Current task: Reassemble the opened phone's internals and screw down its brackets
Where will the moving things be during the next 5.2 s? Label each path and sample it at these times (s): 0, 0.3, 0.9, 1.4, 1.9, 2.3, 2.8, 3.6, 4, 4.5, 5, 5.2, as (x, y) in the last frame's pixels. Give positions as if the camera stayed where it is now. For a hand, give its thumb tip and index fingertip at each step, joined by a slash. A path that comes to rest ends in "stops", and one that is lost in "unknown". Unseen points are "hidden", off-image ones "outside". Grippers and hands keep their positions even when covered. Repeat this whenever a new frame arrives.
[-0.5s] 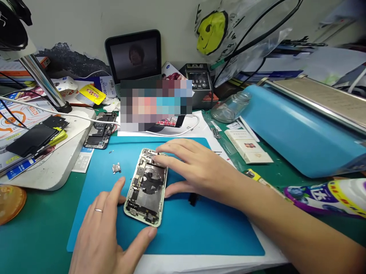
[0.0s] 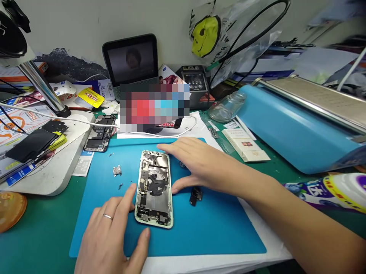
gray precision screwdriver: (198, 154) (198, 154) (198, 154) (198, 154) (198, 154) (198, 154) (198, 154) (198, 154) (196, 150) (195, 151) (199, 141) (213, 140)
left hand: (139, 222)/(138, 183) (144, 220)/(132, 183) (149, 219)/(138, 182) (152, 223)/(115, 172) (146, 220)/(138, 186) (150, 221)/(140, 186) (152, 223)/(139, 185) (151, 223)/(138, 182) (153, 226)/(140, 185) (151, 223)/(140, 185) (151, 225)/(141, 187) (150, 224)/(142, 187)
right hand: (170, 197)/(157, 149) (173, 206)/(154, 151) (188, 199)/(155, 152) (185, 189)/(156, 149) (189, 177)/(191, 180) (210, 203)/(192, 195) (202, 209)/(189, 203) (196, 152)/(192, 152) (191, 152)/(186, 151) (190, 153)/(185, 154) (197, 145)/(193, 141) (211, 142)/(219, 124)

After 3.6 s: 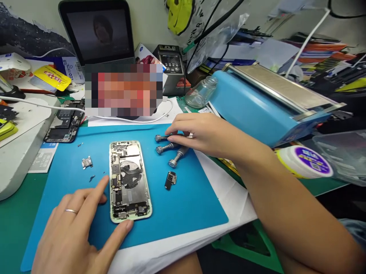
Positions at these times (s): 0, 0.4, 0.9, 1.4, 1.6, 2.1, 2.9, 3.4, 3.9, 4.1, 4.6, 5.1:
gray precision screwdriver: (170, 138) (166, 137) (163, 139) (165, 128) (171, 125) hidden (132, 193) (133, 194) (127, 192) (126, 191) (128, 191) (125, 192)
left hand: (123, 216)/(108, 175) (125, 219)/(111, 178) (123, 216)/(110, 178) (123, 218)/(111, 179) (121, 218)/(112, 180) (112, 207)/(113, 179) stops
right hand: (169, 138)/(166, 139) (164, 138)/(160, 139) (163, 140)/(159, 141) (168, 130)/(165, 126) (179, 125)/(184, 100) (152, 179)/(159, 176) (141, 198)/(144, 204) (138, 201)/(144, 201) (137, 197)/(139, 196) (137, 195)/(138, 198) (141, 188)/(141, 207) (136, 193)/(134, 205)

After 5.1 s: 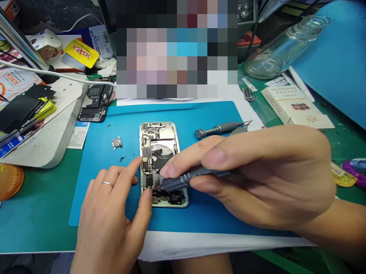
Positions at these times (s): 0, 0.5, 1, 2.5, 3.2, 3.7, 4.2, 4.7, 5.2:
gray precision screwdriver: (189, 179) (188, 178) (184, 177) (191, 169) (194, 166) (191, 170) (187, 171) (183, 168) (193, 167)
left hand: (143, 186)/(144, 159) (144, 186)/(145, 158) (144, 187)/(145, 159) (142, 187)/(145, 171) (141, 187)/(147, 184) (142, 188)/(147, 187) (141, 188)/(145, 189) (144, 188)/(145, 183) (143, 188)/(141, 174)

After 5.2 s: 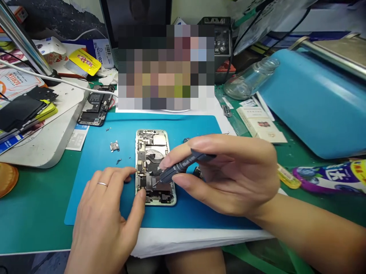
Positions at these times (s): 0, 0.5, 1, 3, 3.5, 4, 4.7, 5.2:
gray precision screwdriver: (181, 166) (168, 181) (165, 191) (166, 183) (168, 185) (167, 194) (162, 191) (162, 197)

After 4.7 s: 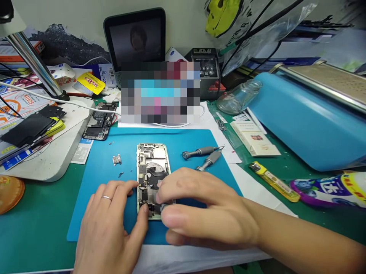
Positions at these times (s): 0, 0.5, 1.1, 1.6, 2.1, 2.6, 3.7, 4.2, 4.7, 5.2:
gray precision screwdriver: (165, 206) (164, 211) (164, 210) (164, 210) (165, 209) (170, 198) (164, 196) (166, 195) (174, 178) (171, 179)
left hand: (136, 207)/(138, 190) (137, 205)/(140, 188) (129, 202)/(140, 187) (134, 203)/(141, 190) (135, 207)/(141, 189) (130, 201)/(136, 195) (136, 201)/(140, 194) (136, 201)/(140, 194) (137, 201)/(142, 194) (139, 203)/(147, 199)
right hand: (176, 230)/(158, 219) (172, 223)/(157, 219) (179, 220)/(162, 219) (182, 221)/(163, 225) (164, 219)/(158, 223) (168, 208)/(155, 196) (166, 207)/(157, 198) (165, 207)/(155, 195) (172, 185)/(194, 158) (166, 193)/(187, 160)

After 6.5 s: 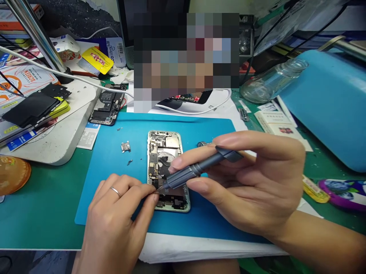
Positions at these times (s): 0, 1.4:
gray precision screwdriver: (196, 170) (184, 179)
left hand: (149, 190)/(156, 191) (144, 193)/(148, 186)
right hand: (183, 186)/(223, 144) (175, 191)/(182, 157)

